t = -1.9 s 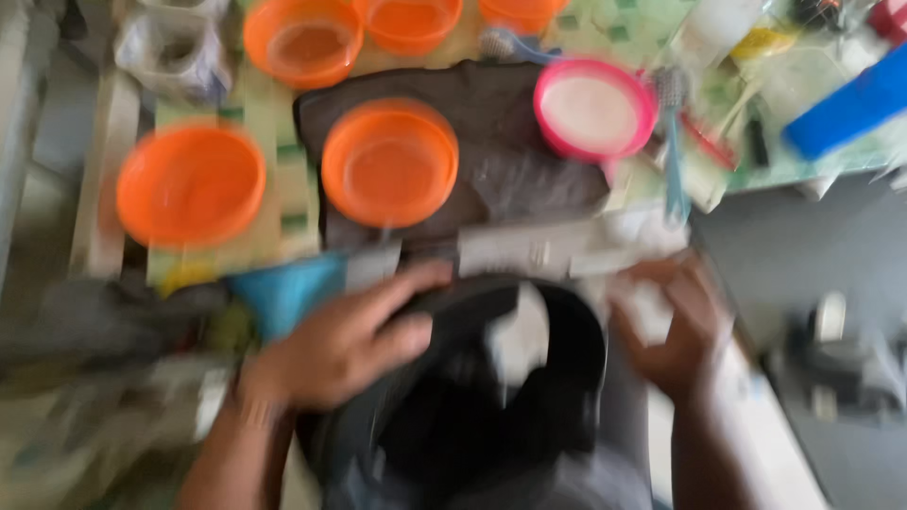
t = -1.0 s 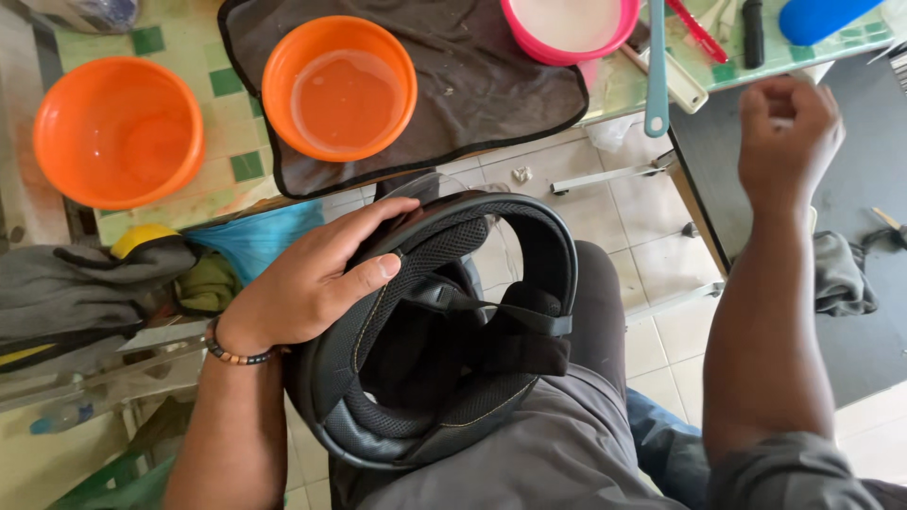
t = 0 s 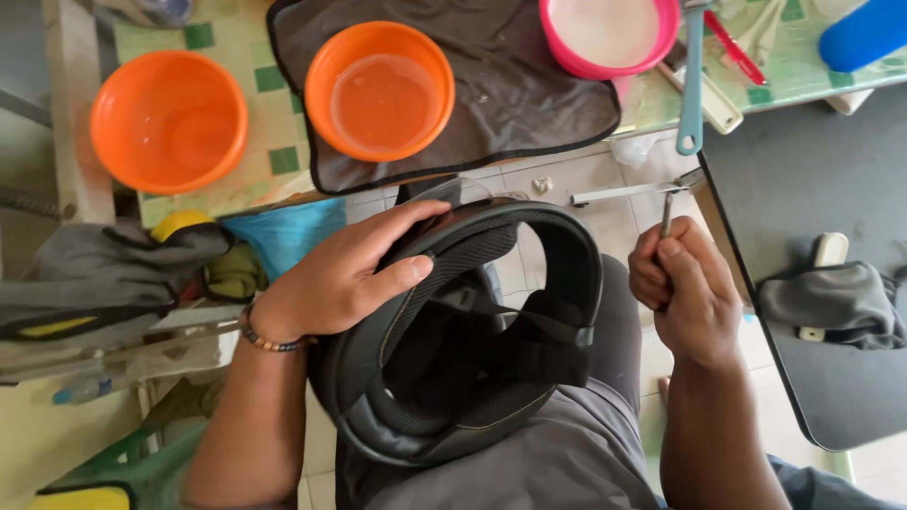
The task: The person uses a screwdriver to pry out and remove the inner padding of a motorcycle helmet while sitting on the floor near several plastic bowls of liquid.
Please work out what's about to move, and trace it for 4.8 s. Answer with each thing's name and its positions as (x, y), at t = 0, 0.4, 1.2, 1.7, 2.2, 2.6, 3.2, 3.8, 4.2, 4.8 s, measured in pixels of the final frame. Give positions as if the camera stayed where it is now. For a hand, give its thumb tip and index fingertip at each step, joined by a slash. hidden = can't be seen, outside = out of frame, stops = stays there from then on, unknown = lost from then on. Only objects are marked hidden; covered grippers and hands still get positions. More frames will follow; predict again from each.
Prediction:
black-handled screwdriver: (665, 241) (806, 250) (852, 229) (874, 218) (886, 218) outside (551, 293) (502, 311) (514, 303) (509, 289)
left hand: (428, 269)/(449, 218) (405, 273)/(428, 219) (420, 264)/(443, 215) (421, 266)/(442, 214) (419, 263)/(445, 214) (422, 262)/(448, 211) (449, 291)/(475, 283) (471, 281)/(459, 313) (446, 241)/(440, 285) (429, 234)/(426, 277)
right hand: (667, 248)/(649, 267) (812, 256)/(791, 256) (863, 233)/(847, 230) (860, 240)/(853, 226) (875, 229)/(864, 235) (891, 224)/(880, 214) (533, 311)/(509, 314) (486, 324)/(483, 344) (498, 320)/(494, 339) (553, 309)/(535, 304)

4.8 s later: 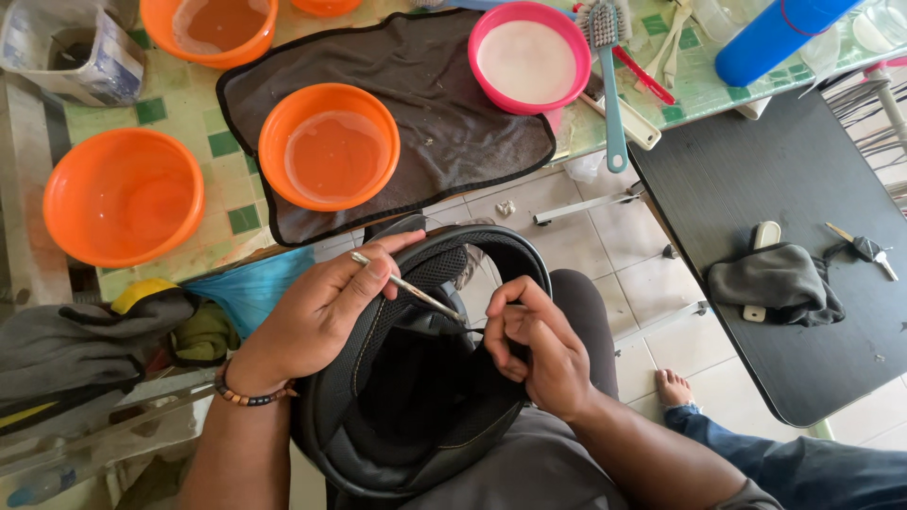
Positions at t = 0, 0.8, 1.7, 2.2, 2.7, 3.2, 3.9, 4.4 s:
black motorcycle helmet: (421, 363) (411, 370) (418, 370) (430, 365) (443, 358) (447, 352) (461, 346) (442, 352)
black-handled screwdriver: (456, 317) (444, 321) (563, 285) (551, 285) (550, 278) (554, 250) (550, 274) (521, 280)
left hand: (385, 274)/(389, 314) (389, 290)/(394, 327) (400, 316)/(435, 267) (410, 309)/(460, 278) (421, 314)/(468, 282) (415, 315)/(467, 280) (418, 314)/(461, 271) (419, 311)/(442, 296)
right hand: (514, 328)/(497, 326) (446, 342)/(452, 331) (572, 292)/(553, 287) (538, 292)/(532, 286) (532, 290)/(528, 280) (523, 264)/(517, 257) (539, 286)/(532, 275) (517, 292)/(509, 284)

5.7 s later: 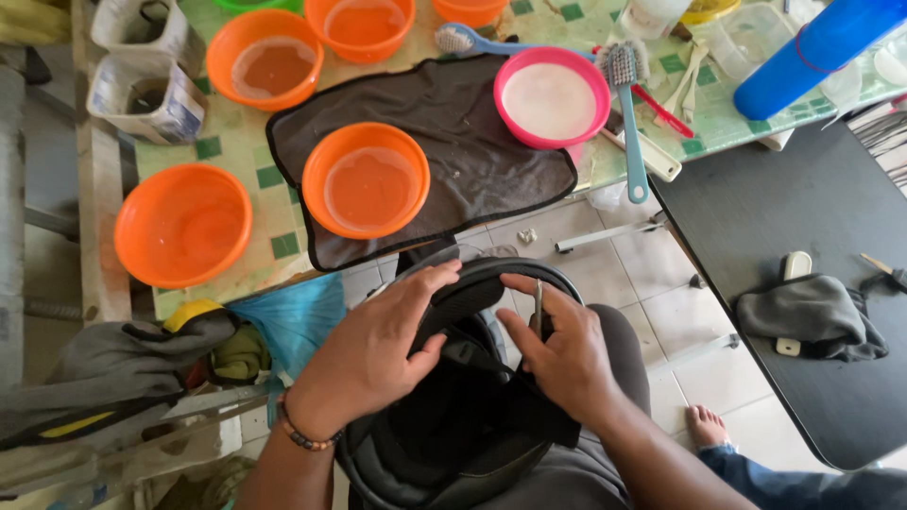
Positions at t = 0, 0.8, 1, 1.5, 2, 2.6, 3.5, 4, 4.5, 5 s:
black motorcycle helmet: (456, 387) (455, 385) (457, 385) (490, 362) (519, 356) (523, 349) (522, 358) (522, 353) (514, 352) (510, 355)
black-handled screwdriver: (539, 319) (513, 312) (518, 317) (546, 330) (576, 345) (555, 363) (574, 346) (565, 353) (562, 350) (549, 350)
left hand: (440, 345)/(459, 286) (443, 346)/(456, 271) (443, 348)/(459, 272) (447, 338)/(468, 274) (526, 330)/(547, 265) (531, 328)/(542, 320) (512, 303)/(527, 313) (514, 310)/(529, 313) (524, 321)/(522, 322) (531, 339)/(508, 337)
right hand: (504, 322)/(504, 290) (480, 311)/(492, 285) (490, 313)/(496, 291) (562, 299)/(543, 297) (559, 331)/(558, 339) (534, 357)/(530, 369) (581, 365)/(560, 375) (574, 390)/(546, 374) (550, 378)/(550, 342) (550, 378)/(551, 357)

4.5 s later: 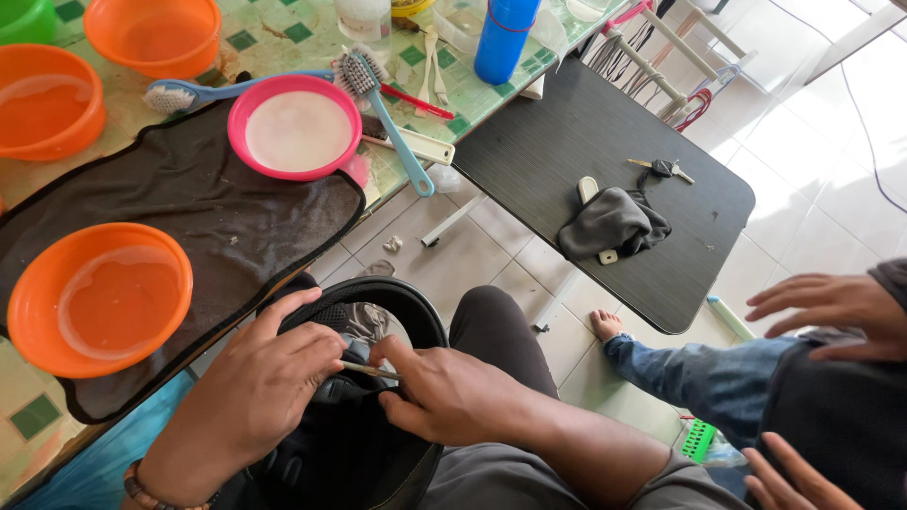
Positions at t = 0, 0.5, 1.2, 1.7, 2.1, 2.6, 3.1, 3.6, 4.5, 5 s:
black motorcycle helmet: (340, 404) (342, 407) (339, 409) (337, 408) (339, 406) (326, 417) (325, 422) (314, 437) (320, 435) (311, 435)
black-handled screwdriver: (390, 375) (379, 382) (389, 370) (395, 367) (357, 365) (351, 372) (338, 385) (387, 349) (380, 367) (367, 361)
left hand: (337, 368)/(339, 368) (357, 380)/(336, 388) (339, 373)/(346, 369) (337, 365)/(318, 385) (336, 372)/(322, 346) (318, 365)/(355, 371) (290, 359)/(318, 375) (349, 390)/(350, 391) (355, 399)/(369, 378) (353, 409)/(334, 368)
right hand: (388, 409)/(378, 372) (388, 411)/(379, 390) (398, 379)/(391, 394) (402, 382)/(403, 392) (366, 383)/(363, 394) (361, 393)/(359, 398) (390, 391)/(385, 408) (398, 370)/(395, 361) (390, 384)/(379, 363) (378, 376)/(366, 361)

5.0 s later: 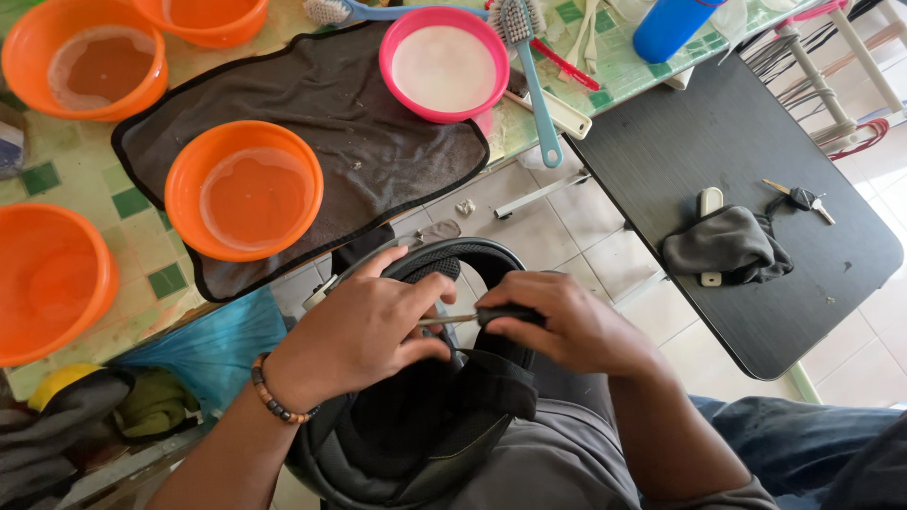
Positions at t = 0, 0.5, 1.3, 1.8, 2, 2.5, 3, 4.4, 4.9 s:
black motorcycle helmet: (411, 373) (412, 376) (407, 377) (377, 355) (376, 329) (396, 326) (400, 347) (368, 402) (381, 400)
black-handled screwdriver: (479, 317) (481, 334) (480, 321) (617, 63) (594, 51) (593, 45) (611, 33) (483, 285) (411, 292)
left hand: (451, 359)/(446, 315) (444, 342)/(411, 355) (448, 358)/(461, 311) (382, 355)/(378, 270) (359, 354)/(355, 292) (373, 349)/(370, 286) (391, 348)/(395, 276) (352, 330)/(384, 303) (364, 336)/(394, 315)
right hand: (491, 335)/(478, 317) (499, 342)/(482, 344) (498, 328)/(482, 329) (616, 86)/(619, 59) (590, 76)/(609, 45) (591, 63)/(594, 63) (613, 60)/(606, 51) (470, 309)/(466, 301) (414, 306)/(404, 285)

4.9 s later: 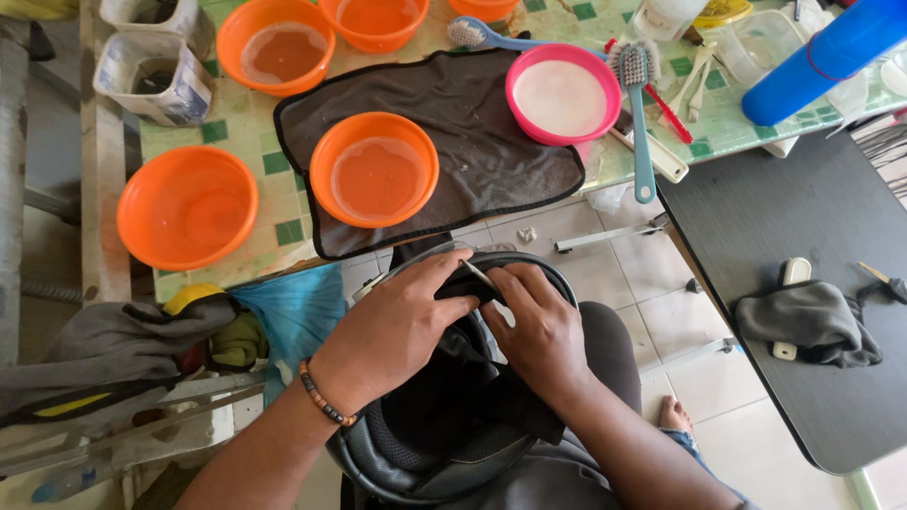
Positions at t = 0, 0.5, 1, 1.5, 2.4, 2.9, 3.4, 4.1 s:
black motorcycle helmet: (452, 378) (452, 378) (458, 383) (457, 378) (462, 377) (463, 378) (468, 380) (474, 369)
black-handled screwdriver: (496, 289) (496, 294) (508, 306) (489, 308) (496, 316) (498, 318) (503, 326) (498, 370)
left hand: (451, 317)/(479, 306) (441, 320)/(483, 306) (441, 324)/(472, 309) (441, 331)/(477, 311) (447, 323)/(466, 314) (448, 329)/(470, 317) (454, 329)/(475, 320) (427, 343)/(465, 322)
right hand: (496, 303)/(492, 281) (496, 309)/(491, 290) (499, 321)/(497, 298) (502, 321)/(479, 298) (499, 330)/(480, 306) (489, 343)/(476, 298) (496, 357)/(478, 311) (499, 382)/(493, 329)

